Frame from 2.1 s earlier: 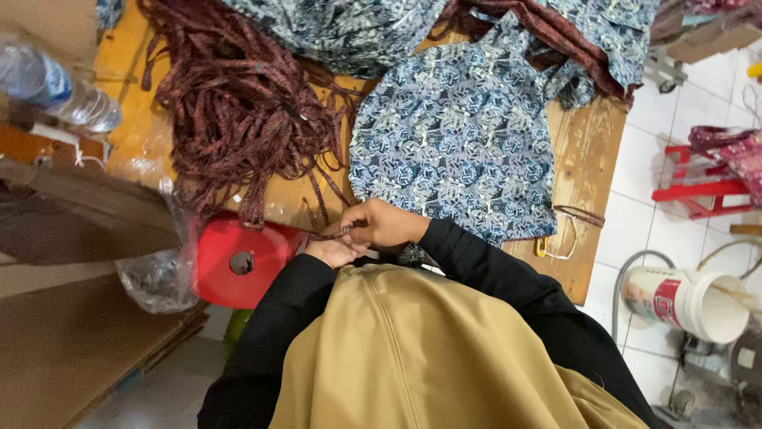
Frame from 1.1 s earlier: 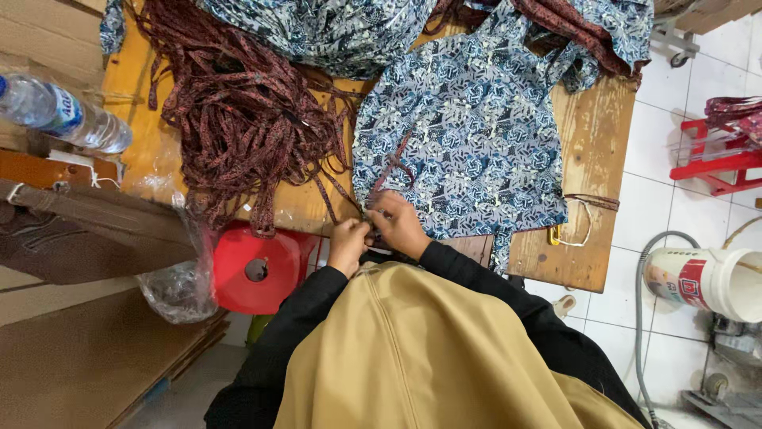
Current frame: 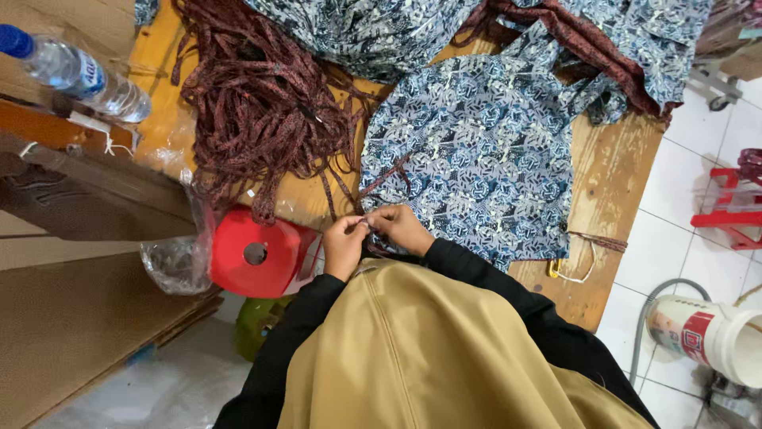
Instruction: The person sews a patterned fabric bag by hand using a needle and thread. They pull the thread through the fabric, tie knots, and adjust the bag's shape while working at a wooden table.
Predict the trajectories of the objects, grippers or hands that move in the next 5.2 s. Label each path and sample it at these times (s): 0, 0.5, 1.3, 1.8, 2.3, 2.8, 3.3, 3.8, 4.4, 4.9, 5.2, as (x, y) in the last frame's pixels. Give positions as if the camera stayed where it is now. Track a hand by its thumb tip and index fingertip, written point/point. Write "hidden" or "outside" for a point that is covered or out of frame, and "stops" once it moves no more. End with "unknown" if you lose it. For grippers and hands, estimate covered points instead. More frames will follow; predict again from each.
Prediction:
maroon fabric drawstring: (367, 207) (373, 208) (373, 207) (377, 201) (376, 200) (373, 207) (376, 209) (384, 211) (380, 203) (358, 206) (361, 203)
right hand: (372, 223)/(369, 223) (376, 224)/(376, 222) (376, 215)/(377, 205) (379, 210)/(381, 207) (377, 212)/(377, 216) (378, 218)/(381, 215) (389, 218)/(382, 211) (396, 204)/(388, 204) (394, 189)/(391, 186) (364, 215)/(367, 184) (370, 205)/(368, 198)

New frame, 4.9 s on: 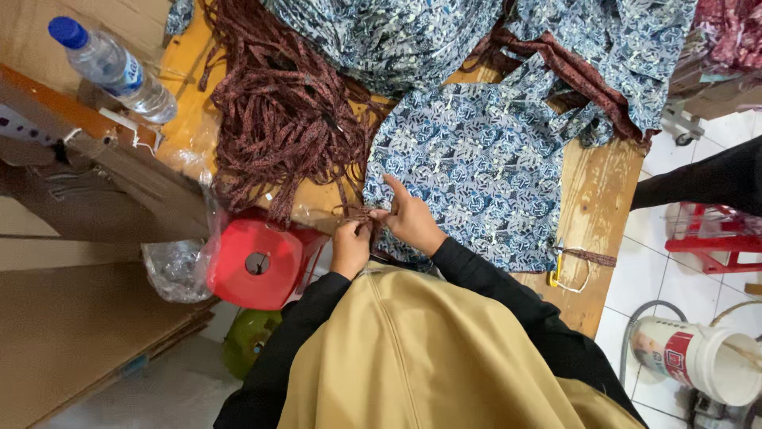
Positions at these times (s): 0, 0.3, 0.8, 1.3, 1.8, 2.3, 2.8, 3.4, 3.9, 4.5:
blue floral fabric bag: (468, 174) (468, 174) (468, 174) (468, 174) (468, 174) (468, 174) (456, 173) (479, 182) (511, 164) (523, 160)
maroon fabric drawstring: (367, 216) (369, 213) (376, 208) (349, 220) (352, 225) (331, 218) (314, 210) hidden hidden hidden
left hand: (368, 223)/(368, 222) (365, 225)/(368, 220) (371, 227)/(371, 222) (359, 222)/(363, 228) (354, 224)/(360, 229) (350, 225)/(350, 224) (350, 224)/(344, 224) (369, 191)/(366, 182) (393, 124)/(394, 118) (462, 221)/(448, 198)
right hand: (373, 223)/(376, 194) (378, 215)/(376, 208) (374, 166)/(375, 190) (359, 228)/(359, 215) (365, 234)/(370, 229) (381, 236)/(383, 212) (535, 241)/(543, 246) (577, 220)/(575, 214) (598, 208)/(597, 204) (535, 111)/(526, 109)

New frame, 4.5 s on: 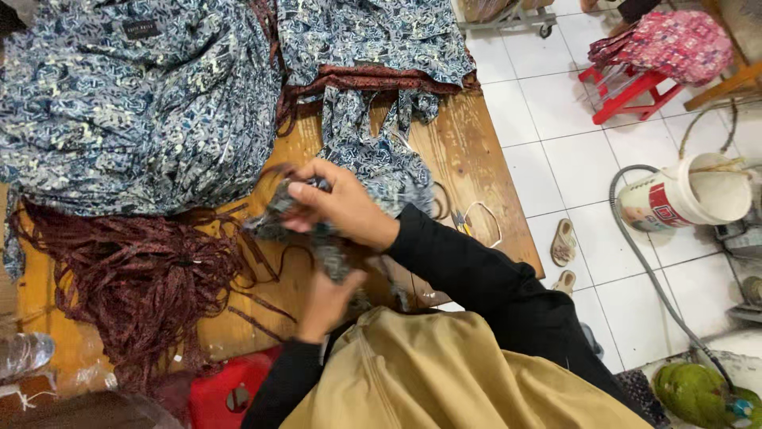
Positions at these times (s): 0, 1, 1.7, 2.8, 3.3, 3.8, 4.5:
blue floral fabric bag: (351, 203) (361, 110) outside outside outside outside (414, 169)
left hand: (355, 273)/(337, 259) (202, 116)/(209, 95) (289, 104)/(286, 80) (281, 12)/(271, 6) outside outside (351, 76)/(353, 72)
right hand: (302, 184)/(300, 183) outside (485, 79)/(482, 81) (471, 71)/(466, 76) outside outside (463, 183)/(451, 185)

